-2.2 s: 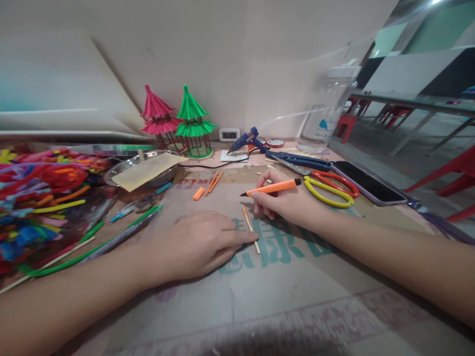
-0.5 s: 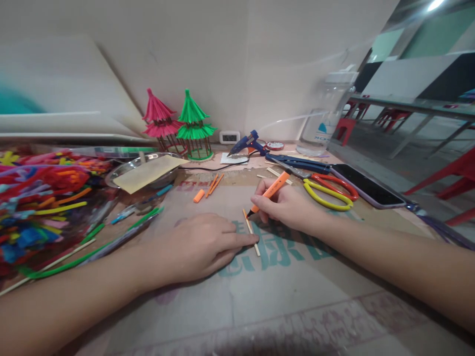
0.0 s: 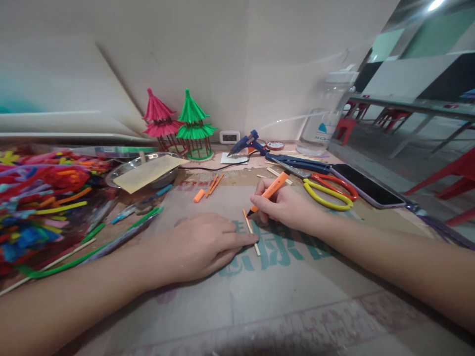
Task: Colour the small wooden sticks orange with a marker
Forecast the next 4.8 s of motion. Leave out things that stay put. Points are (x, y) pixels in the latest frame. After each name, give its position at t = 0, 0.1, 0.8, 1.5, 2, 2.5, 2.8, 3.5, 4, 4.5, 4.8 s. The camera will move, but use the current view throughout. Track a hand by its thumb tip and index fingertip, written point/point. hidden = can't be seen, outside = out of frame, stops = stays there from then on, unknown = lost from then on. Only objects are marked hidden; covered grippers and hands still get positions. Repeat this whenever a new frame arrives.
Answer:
orange marker: (269, 194) (268, 195) (268, 197) (271, 191) (271, 189) (269, 192) (267, 193) (261, 201) (263, 196) (268, 193) (270, 193)
small wooden stick: (251, 231) (251, 232) (251, 231) (253, 231) (253, 231) (253, 231) (251, 233) (247, 234) (242, 226) stops
left hand: (237, 246)/(256, 244) (237, 247)/(256, 244) (239, 247)/(256, 244) (240, 246)/(257, 245) (240, 246)/(257, 245) (240, 246)/(257, 245) (237, 247)/(256, 245) (233, 250)/(250, 246) (232, 250)/(246, 241) (233, 250)/(252, 247) (233, 249)/(253, 244)
right hand: (249, 199)/(260, 204) (249, 202)/(260, 205) (248, 207)/(260, 209) (253, 198)/(260, 203) (252, 195)/(258, 201) (251, 198)/(258, 203) (250, 200)/(258, 204) (243, 205)/(250, 208) (239, 203)/(242, 207) (243, 198)/(249, 203) (245, 198)/(249, 202)

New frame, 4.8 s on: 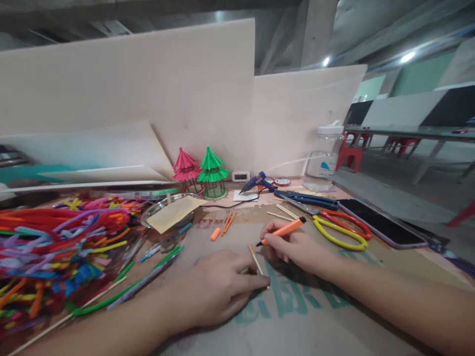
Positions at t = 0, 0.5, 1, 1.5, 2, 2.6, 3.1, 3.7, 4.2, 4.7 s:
orange marker: (282, 231) (281, 231) (280, 234) (280, 235) (283, 232) (280, 237) (281, 239) (282, 244) (281, 238) (283, 239)
small wooden stick: (259, 267) (261, 265) (262, 265) (261, 265) (262, 264) (265, 276) (266, 275) (266, 275) (266, 276) (266, 279)
left hand: (251, 290)/(270, 286) (254, 287)/(271, 285) (254, 288)/(272, 286) (254, 288)/(271, 283) (246, 255)/(256, 249) (252, 261)/(262, 258) (251, 261)/(263, 255) (252, 261)/(263, 257) (250, 261)/(263, 259) (249, 265)/(262, 260)
right hand: (260, 237)/(264, 241) (262, 238)/(268, 241) (264, 243)/(269, 247) (263, 243)/(270, 247) (265, 236)/(270, 242) (265, 243)/(271, 248) (265, 249)/(272, 250) (267, 258)/(275, 258) (264, 246)/(272, 250) (261, 245)/(265, 253)

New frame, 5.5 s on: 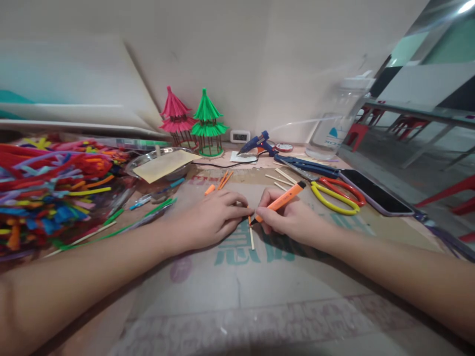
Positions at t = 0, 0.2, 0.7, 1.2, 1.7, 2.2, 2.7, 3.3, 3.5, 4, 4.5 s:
right hand: (255, 210)/(263, 214) (255, 209)/(263, 213) (254, 216)/(263, 218) (254, 221)/(263, 222) (252, 214)/(262, 216) (253, 213)/(262, 215) (252, 220)/(262, 219) (253, 218)/(262, 219) (253, 222)/(262, 222) (253, 221)/(263, 221) (254, 216)/(263, 218)

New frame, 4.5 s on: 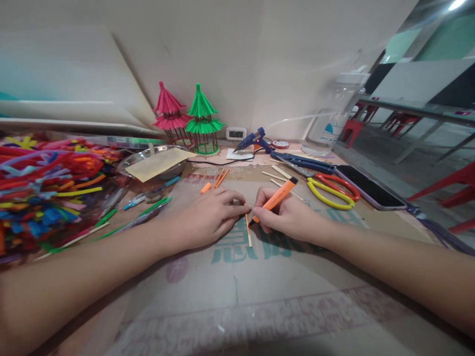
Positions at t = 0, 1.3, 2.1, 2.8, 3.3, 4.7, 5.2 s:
orange marker: (274, 201) (273, 193) stops
right hand: (250, 214)/(259, 215) (252, 202)/(259, 206) stops

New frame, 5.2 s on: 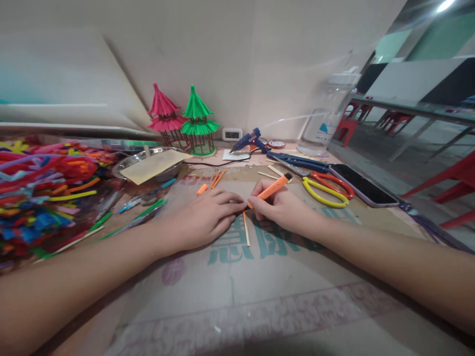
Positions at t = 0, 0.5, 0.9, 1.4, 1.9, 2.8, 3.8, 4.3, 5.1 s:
orange marker: (269, 191) (270, 197) (269, 195) (269, 196) (269, 201) (273, 190) (269, 193) stops
right hand: (247, 200)/(255, 204) (247, 209)/(257, 211) (246, 208)/(255, 210) (246, 209)/(255, 210) (246, 217)/(256, 216) (248, 198)/(255, 204) (248, 203)/(255, 207) stops

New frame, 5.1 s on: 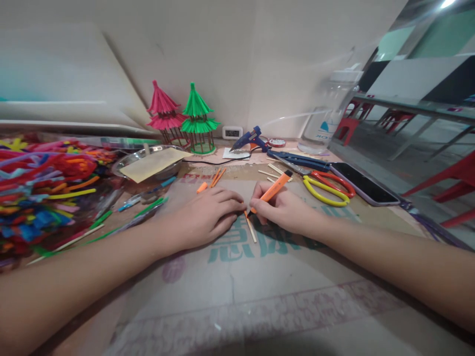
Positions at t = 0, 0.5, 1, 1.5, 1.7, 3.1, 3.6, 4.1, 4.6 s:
orange marker: (271, 192) (271, 196) (272, 197) (272, 200) (271, 196) (270, 197) (270, 198) (273, 195) (274, 205)
right hand: (248, 205)/(257, 207) (250, 212)/(258, 212) (251, 214)/(259, 215) (250, 220)/(259, 219) (250, 211)/(258, 212) (247, 214)/(257, 215) (248, 215)/(257, 217) (247, 211)/(254, 215) (252, 222)/(260, 223)

